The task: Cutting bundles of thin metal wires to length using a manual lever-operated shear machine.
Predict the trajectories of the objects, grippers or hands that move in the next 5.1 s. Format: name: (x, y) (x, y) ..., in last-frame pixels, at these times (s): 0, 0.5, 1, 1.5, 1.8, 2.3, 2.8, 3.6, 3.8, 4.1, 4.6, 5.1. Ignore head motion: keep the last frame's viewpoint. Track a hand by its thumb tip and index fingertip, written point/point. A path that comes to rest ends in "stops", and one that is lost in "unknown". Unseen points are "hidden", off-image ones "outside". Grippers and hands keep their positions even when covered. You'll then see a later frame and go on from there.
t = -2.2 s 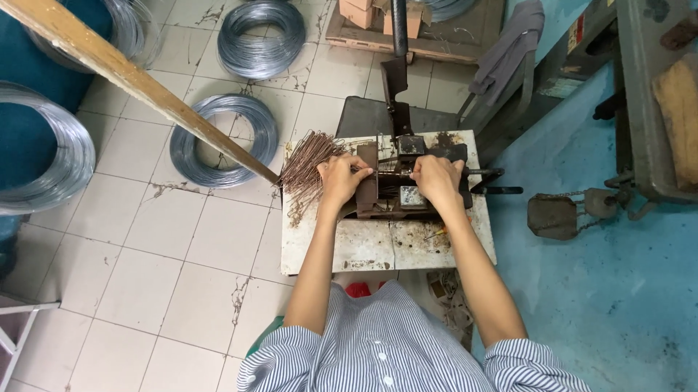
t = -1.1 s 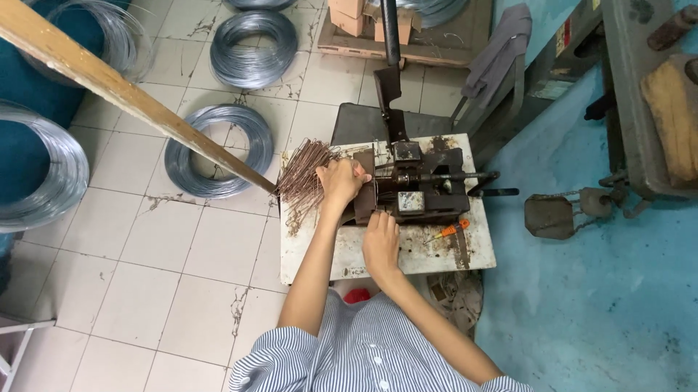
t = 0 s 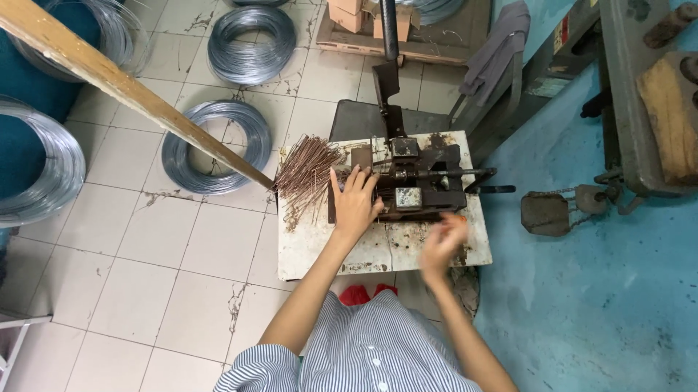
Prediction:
black-handled shear lever: (390, 60) (390, 60) (390, 60) (390, 60) (390, 60) (390, 60) (390, 60) (393, 56) (425, 146) (421, 205) (416, 219) (416, 216)
metal crank handle with shaft: (482, 184) (482, 185) (478, 186) (476, 183) (481, 187) (472, 211) (472, 198) (472, 198) (473, 196) stops
left hand: (378, 199)/(378, 177) (379, 200)/(378, 178) (381, 199)/(372, 167) (382, 199)/(370, 162) (380, 201)/(370, 163) (381, 199)/(372, 168) (381, 201)/(371, 168) (422, 33)/(412, 34) (462, 140)/(448, 149) (453, 221)/(435, 229) (445, 249)/(432, 245) (470, 265)/(438, 249)
right hand: (438, 223)/(445, 211) (474, 165)/(494, 165) (479, 167)/(480, 165) (482, 168)/(475, 163) (486, 187)/(482, 174) (476, 230)/(475, 221) (468, 214)/(466, 207) (467, 215)/(466, 202) (470, 207)/(468, 201) (468, 200)/(468, 198) stops

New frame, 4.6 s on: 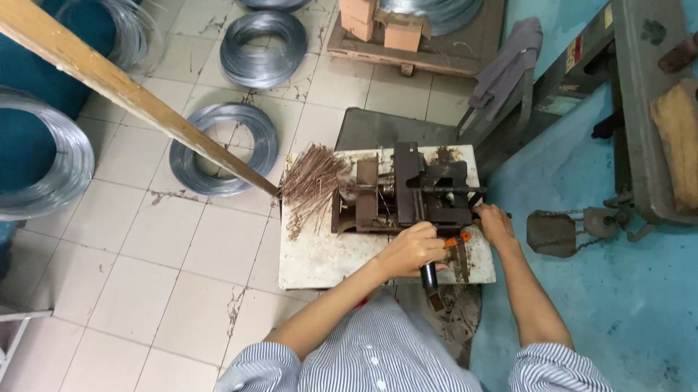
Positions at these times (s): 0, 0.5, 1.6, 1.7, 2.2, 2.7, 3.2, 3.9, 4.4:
metal crank handle with shaft: (477, 207) (477, 205) (520, 214) (525, 182) (476, 176) (487, 244) (488, 131) (483, 243) (493, 130)
left hand: (450, 264)/(436, 259) (475, 283)/(442, 263) (465, 257)/(443, 261) (470, 257)/(445, 262) (468, 243)/(450, 249) (465, 246)/(452, 248) (464, 249)/(450, 251) (470, 243)/(446, 252) (467, 249)/(452, 249)
right hand: (472, 217)/(471, 212) (472, 217)/(470, 209) (538, 231)/(537, 226) (543, 196)/(539, 183) (472, 173)/(472, 167) (494, 265)/(490, 256) (500, 123)/(511, 110) (492, 268)/(496, 250) (508, 119)/(517, 112)

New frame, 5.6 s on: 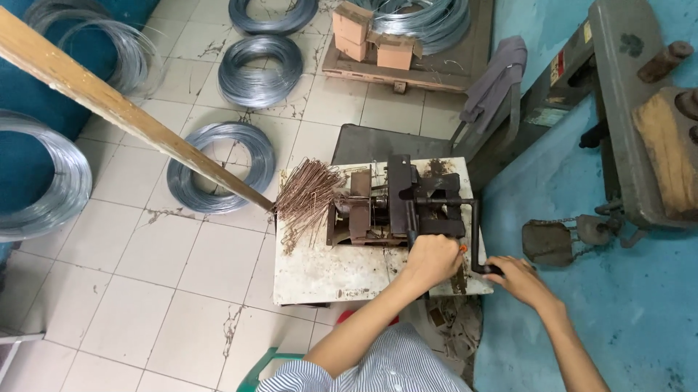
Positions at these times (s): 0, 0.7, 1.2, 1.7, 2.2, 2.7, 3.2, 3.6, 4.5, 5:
metal crank handle with shaft: (478, 256) (494, 146) (468, 197) (486, 258) (503, 154) (479, 159) (474, 198) (469, 189) (511, 227) (472, 179)
left hand: (458, 252)/(447, 256) (436, 247)/(441, 239) (430, 240)/(435, 232) (433, 240)/(439, 231) (427, 245)/(440, 246) (434, 243)/(438, 231) (425, 237)/(432, 228) (428, 239)/(435, 227) (425, 242)/(436, 247) (432, 239)/(435, 241)
right hand: (485, 277)/(486, 268) (502, 144)/(519, 132) (470, 210)/(461, 178) (505, 290)/(503, 276) (519, 156)/(518, 132) (477, 152)/(483, 139) (484, 212)/(467, 184) (472, 185)/(463, 174) (539, 230)/(533, 251) (475, 170)/(473, 159)

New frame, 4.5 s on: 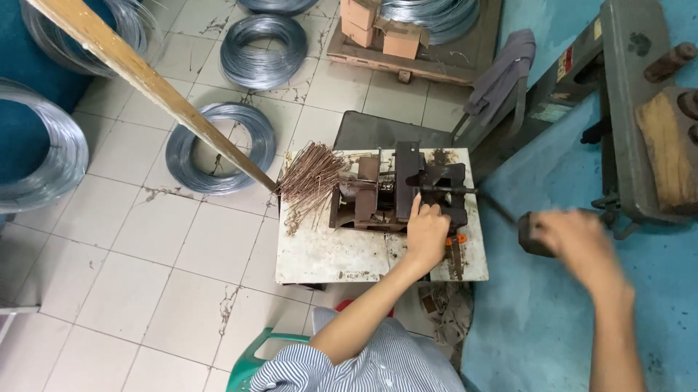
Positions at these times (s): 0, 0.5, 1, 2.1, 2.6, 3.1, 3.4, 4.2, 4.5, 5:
black-handled shear lever: (418, 219) (411, 220) (414, 222) (434, 182) (411, 84) (410, 85) (410, 88) (407, 77) stops
metal crank handle with shaft: (510, 218) (472, 172) (473, 196) (490, 198) stops
left hand: (427, 230)/(437, 235) (433, 227)/(437, 229) (444, 225)/(443, 229) (438, 173)/(446, 164) (419, 67)/(414, 40) (415, 78)/(406, 51) (400, 98)/(395, 70) (365, 185)/(364, 174) (388, 172)/(385, 156) (387, 170)/(383, 157)
right hand: (538, 221)/(531, 241) (475, 163)/(474, 152) (462, 199)/(465, 190) (423, 195)/(436, 165) (415, 61)/(421, 53) (420, 69)/(420, 64) (425, 90)/(430, 80) (412, 168)/(412, 160) (491, 176)/(471, 185) (506, 182)/(489, 190)

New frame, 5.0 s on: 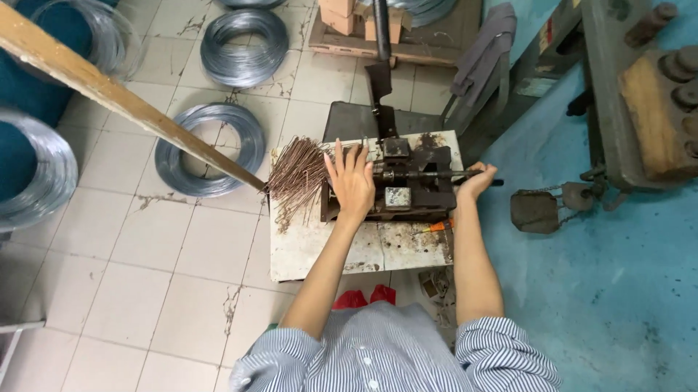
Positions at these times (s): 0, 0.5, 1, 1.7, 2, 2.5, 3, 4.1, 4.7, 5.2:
left hand: (370, 159)/(367, 146) (357, 160)/(359, 149) (338, 177)/(333, 170) (330, 186)/(328, 179) (330, 185)/(321, 171) (336, 179)/(333, 172) (346, 173)/(336, 157) (376, 183)/(372, 175) (374, 171)/(375, 167) (370, 172)/(371, 169)
right hand: (495, 162)/(478, 172) (495, 163)/(493, 163) (480, 163)/(486, 165) (378, 177)/(382, 178) (377, 178)/(381, 179) (377, 178)/(381, 179) (382, 168)/(383, 167) (395, 177)/(388, 172) (398, 174)/(392, 173) (473, 172)/(486, 162)

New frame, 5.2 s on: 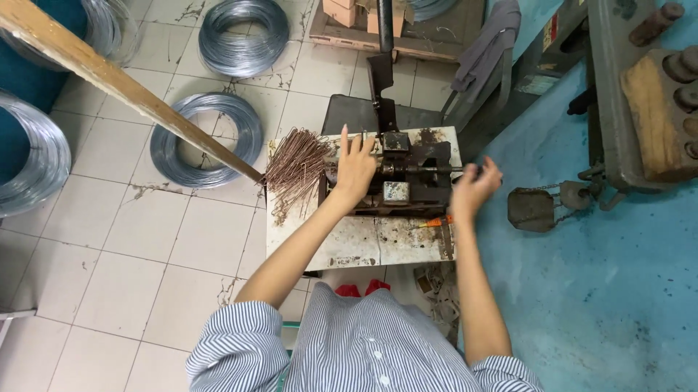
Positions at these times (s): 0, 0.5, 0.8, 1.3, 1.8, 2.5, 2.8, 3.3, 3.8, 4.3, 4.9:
metal crank handle with shaft: (473, 176) (479, 183) (479, 182) (478, 182) (478, 183) (476, 178) (475, 176) (471, 151) (469, 149) (470, 150) (474, 184)
left hand: (367, 165)/(369, 161) (361, 169)/(369, 159) (374, 175)/(369, 165) (364, 172)/(367, 164) (375, 163)/(380, 158) (375, 161)/(378, 159) (375, 163)/(377, 160) (371, 165)/(374, 162) (364, 161)/(368, 152) (371, 168)/(373, 161) (369, 158)/(360, 135)
right hand: (471, 168)/(484, 159) (483, 163)/(490, 166) (485, 164)/(495, 169) (482, 165)/(493, 169) (483, 164)/(494, 169) (479, 166)/(493, 165) (475, 163)/(498, 172) (471, 163)/(484, 156) (471, 162)/(486, 154) (471, 161)/(485, 153) (474, 161)/(469, 175)

